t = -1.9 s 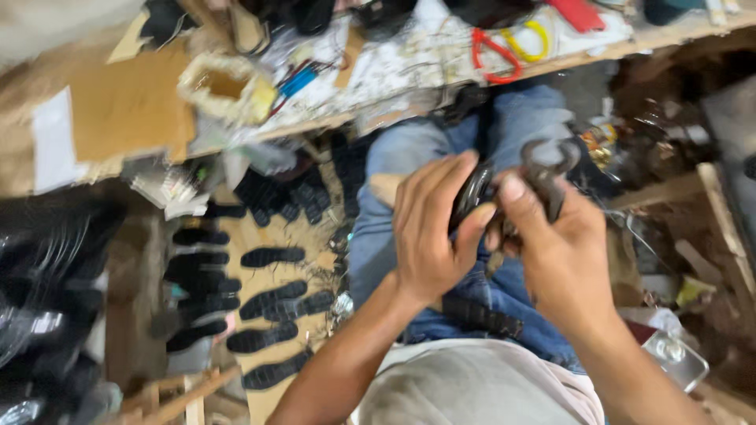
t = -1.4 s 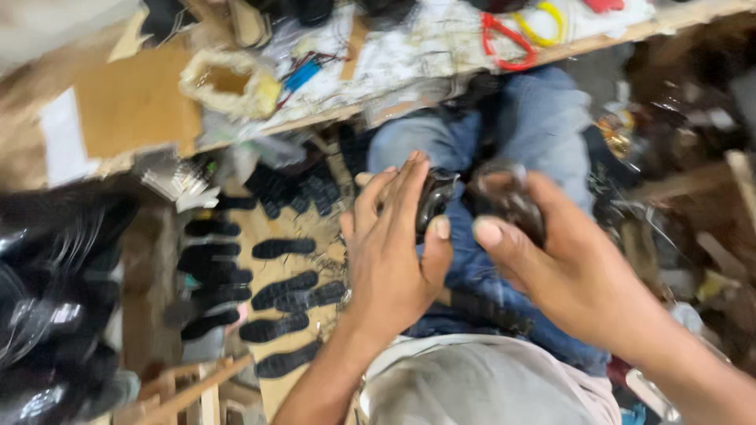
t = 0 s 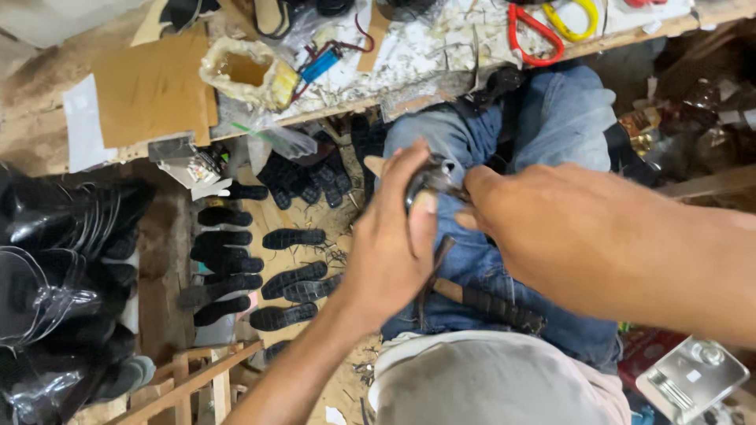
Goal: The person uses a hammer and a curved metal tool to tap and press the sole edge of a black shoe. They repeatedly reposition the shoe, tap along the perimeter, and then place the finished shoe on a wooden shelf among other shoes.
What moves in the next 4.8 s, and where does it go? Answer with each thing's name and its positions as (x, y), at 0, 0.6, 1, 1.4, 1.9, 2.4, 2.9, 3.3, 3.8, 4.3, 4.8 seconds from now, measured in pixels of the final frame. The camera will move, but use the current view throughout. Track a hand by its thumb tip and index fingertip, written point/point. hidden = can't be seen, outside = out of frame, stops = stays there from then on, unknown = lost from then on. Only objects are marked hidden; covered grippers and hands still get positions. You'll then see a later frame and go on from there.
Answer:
black shoe on a wooden last: (425, 181) (412, 191) (391, 185) (387, 187) (399, 196) (408, 207) (397, 219) (440, 179) (450, 177) (458, 178) (494, 144)
metal pincers: (451, 184) (443, 194) (418, 195) (404, 200) (422, 205) (440, 264) (417, 296) (435, 252) (445, 254) (533, 117) (480, 15)
left hand: (426, 192)/(416, 142) (420, 196)/(415, 151) (391, 191)/(397, 158) (380, 187)/(392, 160) (403, 210)/(403, 171) (404, 252)/(410, 207) (377, 275)/(380, 248) (409, 245)/(409, 218) (410, 244)/(407, 212) (432, 248)/(429, 217) (506, 114)/(494, 68)
right hand: (490, 235)/(493, 206) (470, 232)/(485, 212) (461, 213)/(450, 189) (424, 215)/(421, 193) (427, 231)/(435, 221) (421, 272)/(419, 295) (411, 307)/(409, 310) (442, 279)/(453, 258) (429, 265)/(440, 282) (534, 153)/(554, 139) (551, 77)/(531, 73)

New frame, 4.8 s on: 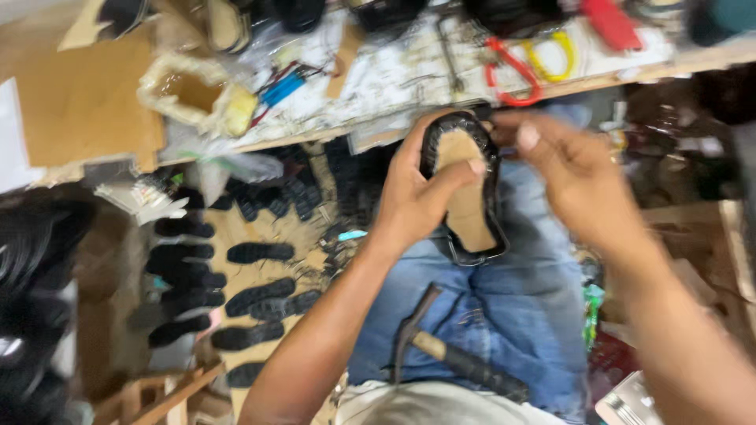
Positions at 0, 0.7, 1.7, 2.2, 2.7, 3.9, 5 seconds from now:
black shoe on a wooden last: (465, 195) (529, 204) (502, 246) (514, 252) (516, 254) (559, 267) (481, 251)
hammer with black-wrapped handle: (455, 358) (455, 358) (604, 303) (571, 265) (573, 252) (608, 378) hidden
left hand: (478, 165)/(467, 115) (555, 160)/(559, 104) (489, 163)/(491, 173) (507, 176)/(503, 181) (501, 177)/(508, 180) (526, 175)/(609, 199) (577, 397)/(570, 380)
right hand: (525, 130)/(505, 118) (518, 288)/(526, 278) (599, 293)/(551, 295) (597, 283)/(551, 292) (612, 263)/(560, 282) (585, 344)/(593, 341) (533, 344)/(485, 329)

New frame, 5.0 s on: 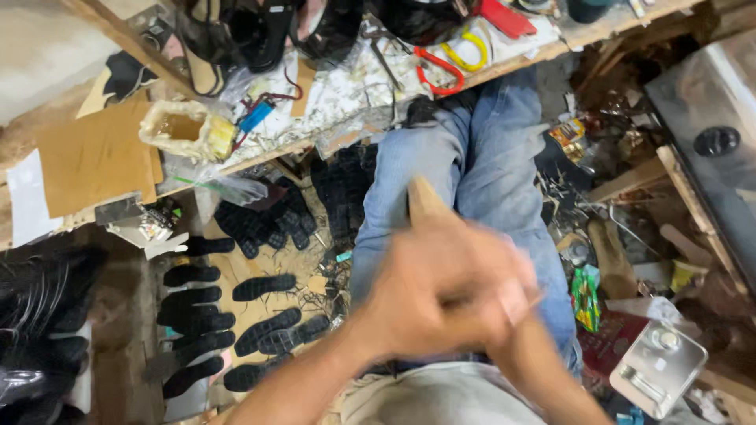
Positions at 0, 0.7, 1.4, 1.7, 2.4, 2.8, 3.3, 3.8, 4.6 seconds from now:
black shoe on a wooden last: (432, 215) (450, 254) outside outside (384, 239) (377, 243) (362, 208) (360, 209) (344, 207)
metal pincers: (380, 54) (380, 54) (380, 54) (380, 54) (380, 54) (380, 54) (380, 54) (380, 54) (420, 41)
left hand: (505, 295)/(503, 288) (423, 269)/(425, 246) (412, 238)/(427, 233) (401, 232)/(415, 229) (388, 196)/(347, 156) (369, 199)/(333, 168) (324, 181)/(281, 172) (328, 180)/(288, 178) (344, 196)/(280, 177)
right hand: (504, 300)/(465, 302) (477, 338)/(501, 252) outside unknown

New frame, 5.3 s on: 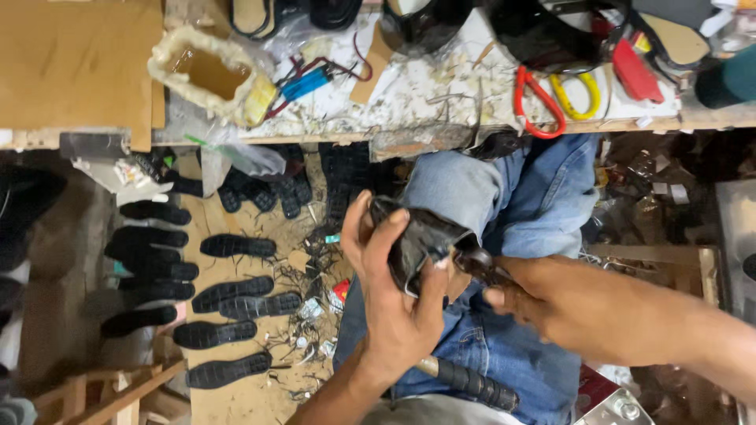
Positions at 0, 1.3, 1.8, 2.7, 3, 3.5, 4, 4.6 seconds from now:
black shoe on a wooden last: (423, 246) (395, 240) (379, 223) (409, 231) (413, 245) (406, 249) (411, 257) (398, 237)
metal pincers: (484, 269) (500, 72) stops
left hand: (434, 259)/(392, 212) (391, 206)/(340, 166) (333, 194)/(328, 167) (406, 240)/(393, 195) (393, 243)/(377, 186) (375, 249)/(340, 199) (388, 253)/(360, 211) (392, 252)/(309, 201)
right hand: (496, 299)/(512, 300) (419, 244)/(410, 195) (400, 296)/(408, 216) (409, 245)/(424, 229) (409, 242)/(409, 219) (421, 272)/(413, 225) (437, 287)/(444, 274) (425, 256)/(431, 217)

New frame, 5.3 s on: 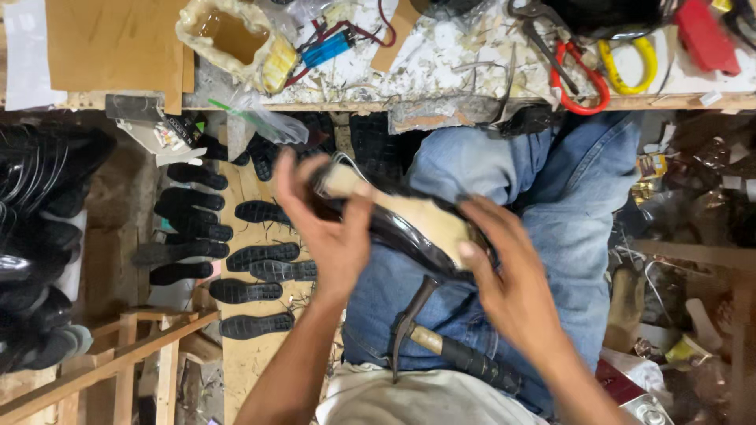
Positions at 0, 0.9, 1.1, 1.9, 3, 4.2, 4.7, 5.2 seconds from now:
black shoe on a wooden last: (404, 224) (421, 203) (426, 204) (512, 227) (511, 246) (501, 226) (506, 225) (494, 228)
hammer with black-wrapped handle: (451, 351) (584, 263) (537, 259) (550, 265) (689, 343) (593, 338) (606, 369) (453, 315)
left hand: (363, 190)/(290, 160) (403, 214)/(338, 172) (409, 208)/(344, 163) (465, 248)/(444, 181) (463, 260)/(441, 196) (455, 248)/(430, 181) (457, 251)/(435, 178) (440, 231)/(432, 170)
right hand: (458, 257)/(472, 221) (564, 262)/(525, 252) (518, 261)/(496, 269) (564, 282)/(539, 302) (704, 336)/(627, 337) (591, 333)/(562, 343) (565, 336)/(547, 315) (523, 285)/(563, 227)

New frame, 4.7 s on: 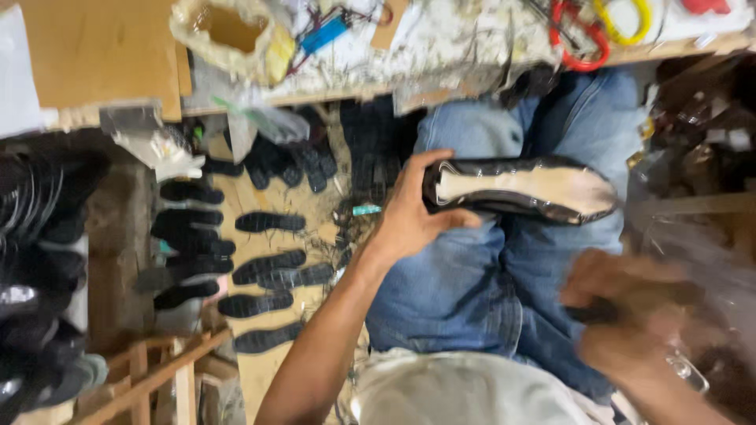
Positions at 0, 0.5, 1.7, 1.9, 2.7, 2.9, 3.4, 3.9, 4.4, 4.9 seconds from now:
black shoe on a wooden last: (520, 189) (511, 192) outside outside (537, 193) (468, 178) (464, 181) (466, 201) (470, 206) (475, 206)
hammer with black-wrapped handle: (638, 313) (477, 288) stops
left hand: (474, 223)/(443, 153) (456, 203)/(440, 145) (560, 198)/(563, 192) (554, 197)/(559, 190) (503, 211)/(476, 120) (444, 192)/(412, 132) (441, 205)/(419, 160) (418, 206)/(418, 172) (426, 218)/(423, 179) (446, 213)/(430, 169)
right hand: (596, 285)/(573, 270) (546, 243)/(582, 178) outside outside (582, 204)/(559, 170) (475, 221)/(488, 137) (452, 225)/(430, 163) (447, 236)/(442, 169) (448, 241)/(459, 147) (456, 236)/(466, 146)

